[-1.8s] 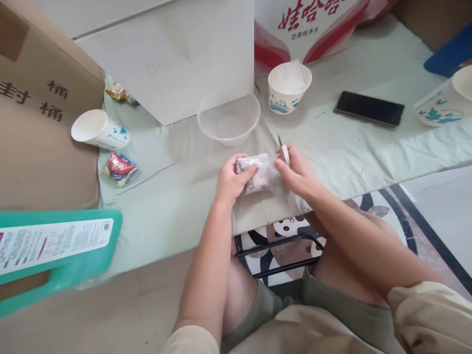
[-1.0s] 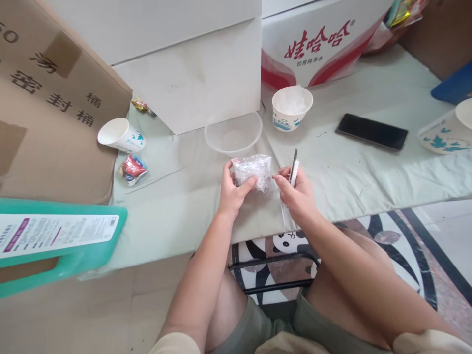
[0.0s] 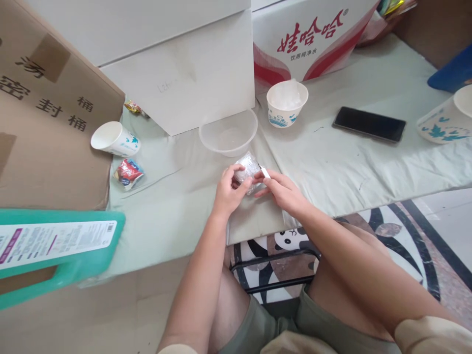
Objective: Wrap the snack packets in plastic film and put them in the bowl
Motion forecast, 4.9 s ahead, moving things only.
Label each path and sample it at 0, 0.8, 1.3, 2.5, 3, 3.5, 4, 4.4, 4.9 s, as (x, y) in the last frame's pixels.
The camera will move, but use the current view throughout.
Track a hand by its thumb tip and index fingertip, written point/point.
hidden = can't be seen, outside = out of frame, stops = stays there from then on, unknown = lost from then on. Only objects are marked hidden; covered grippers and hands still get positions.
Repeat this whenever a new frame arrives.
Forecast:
white snack packet: (247, 170) (241, 166) (232, 184) (251, 190) stops
clear plastic film sheet: (248, 170) (244, 166) (234, 184) (245, 191) (234, 189) (248, 191) (251, 213) (252, 208) (238, 201)
white utility knife: (265, 174) (257, 179) (279, 171) (303, 163) stops
left hand: (251, 182)/(246, 170) (246, 182)/(229, 165) (236, 190)/(218, 180) (222, 186)/(218, 174) (202, 184)/(199, 176) (216, 205)/(221, 207) (228, 214)/(227, 203) (222, 193)/(224, 195) (197, 176)/(200, 179)
right hand: (261, 180)/(254, 181) (251, 184)/(259, 200) (279, 180)/(272, 173) (272, 190)/(268, 180) (275, 188)/(272, 183) (290, 192)/(281, 197) (286, 193)/(274, 179) (283, 187)/(278, 169) (257, 203)/(245, 180)

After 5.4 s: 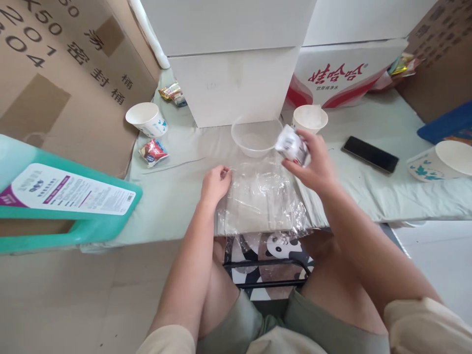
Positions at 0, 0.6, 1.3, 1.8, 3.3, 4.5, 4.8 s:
white snack packet: (291, 146) (257, 138) stops
clear plastic film sheet: (262, 199) (255, 205) (268, 202) (259, 199) (262, 158) (272, 181) (266, 200)
left hand: (230, 172)/(230, 175) (234, 181)/(235, 189) (232, 166)/(228, 169) (223, 159)/(219, 159) (231, 164)/(228, 168) (227, 159)/(223, 167) (233, 170)/(233, 174)
right hand: (281, 160)/(289, 132) (279, 189)/(276, 167) (298, 171)/(304, 160) (297, 177)/(300, 177) (309, 166)/(309, 159) (308, 168)/(311, 165) (313, 181)/(315, 175)

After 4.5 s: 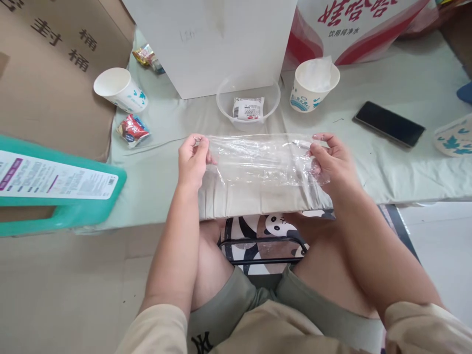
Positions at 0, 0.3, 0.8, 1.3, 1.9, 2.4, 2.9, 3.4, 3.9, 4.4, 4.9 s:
clear plastic film sheet: (262, 161) (257, 182) (264, 199) (269, 168) (264, 162) (266, 165) (270, 169) (266, 178) (263, 160) (266, 169) (282, 152)
left hand: (209, 135)/(206, 146) (219, 149)/(219, 154) (230, 143)/(243, 147) (256, 164)/(259, 160) (257, 164)/(257, 155) (250, 170)/(262, 167) (245, 145)/(253, 157) (259, 166)/(251, 141) (256, 155)/(249, 151) (249, 152)/(251, 164) (279, 162)/(269, 143)
right hand: (305, 144)/(310, 141) (310, 160)/(313, 153) (256, 180)/(260, 181) (277, 158)/(280, 156) (281, 159)/(279, 152) (285, 165)/(285, 166) (304, 157)/(298, 157) (278, 159)/(284, 161) (275, 163)/(277, 160) (294, 153)/(284, 168) (288, 154)/(293, 157)

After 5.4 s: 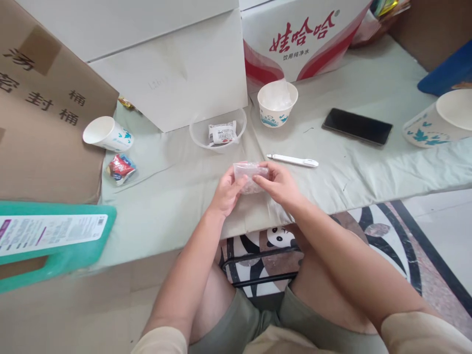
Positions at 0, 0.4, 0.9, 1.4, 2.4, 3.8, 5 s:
clear plastic film sheet: (250, 177) (238, 156) hidden hidden hidden hidden hidden
white utility knife: (293, 160) (293, 160) (293, 160) (293, 160) (293, 160) (287, 158) (308, 160)
red and blue snack packets: (122, 168) (122, 168) (122, 168) (122, 168) (122, 168) (230, 170) (255, 174)
clear plastic film sheet: (122, 169) (122, 169) (122, 169) (122, 169) (122, 169) (229, 170) (255, 174)
left hand: (249, 174)/(248, 167) (238, 157)/(224, 157) (281, 107)/(287, 104) (277, 110)/(283, 101) (189, 172)/(188, 174) (230, 174)/(216, 155) (249, 178)/(246, 164)
right hand: (253, 176)/(256, 169) (274, 157)/(272, 159) (284, 145)/(281, 148) (286, 143)/(283, 149) (236, 175)/(239, 184) (289, 163)/(288, 159) (294, 162)/(296, 158)

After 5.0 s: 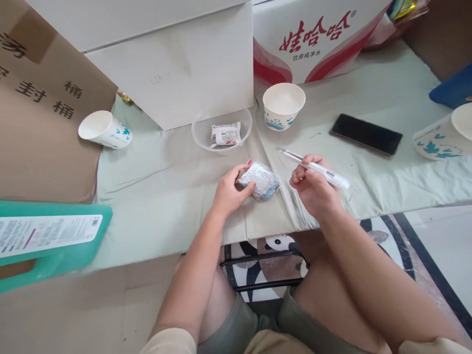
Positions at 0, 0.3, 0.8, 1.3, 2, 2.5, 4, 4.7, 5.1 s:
white utility knife: (317, 170) (288, 178) (317, 183) (299, 172) (307, 173) stops
red and blue snack packets: (259, 180) (259, 182) (256, 182) (258, 180) (255, 188) (249, 192) (241, 201) (236, 196) (235, 200)
clear plastic film sheet: (259, 180) (259, 182) (255, 182) (259, 180) (241, 188) (235, 193) (238, 222) (237, 211) (227, 219)
left hand: (253, 184)/(249, 168) (257, 185)/(248, 167) (251, 185)/(244, 170) (251, 180)/(250, 175) (220, 187)/(221, 180) (214, 193)/(217, 186) (218, 221)/(214, 206) (208, 184)/(211, 192) (204, 186)/(200, 194)
right hand: (303, 171)/(304, 166) (276, 178)/(281, 175) (304, 185)/(307, 180) (300, 179)/(285, 168) (266, 185)/(253, 178) (254, 185)/(245, 185) (263, 211)/(254, 199) (236, 219)/(227, 207) (239, 212)/(230, 199)

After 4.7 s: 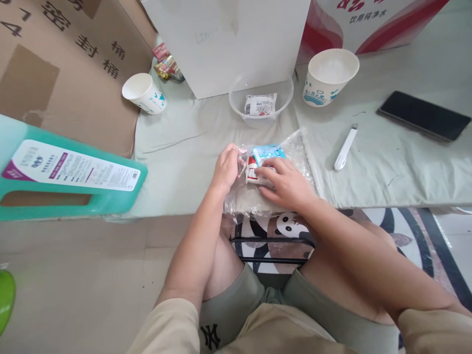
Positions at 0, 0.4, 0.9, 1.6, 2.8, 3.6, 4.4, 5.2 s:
red and blue snack packets: (265, 164) (263, 168) (301, 95) (256, 99) stops
clear plastic film sheet: (265, 177) (255, 184) (262, 184) (272, 185) (268, 145) (283, 172) (282, 169) (269, 170)
left hand: (239, 149)/(241, 156) (235, 150)/(231, 157) unknown
right hand: (262, 186)/(254, 174) (267, 179)/(259, 166) (304, 89)/(299, 90) (291, 160)/(290, 147) (306, 152)/(309, 152) (330, 140)/(335, 144) (329, 142)/(336, 148) (318, 151)/(323, 130)

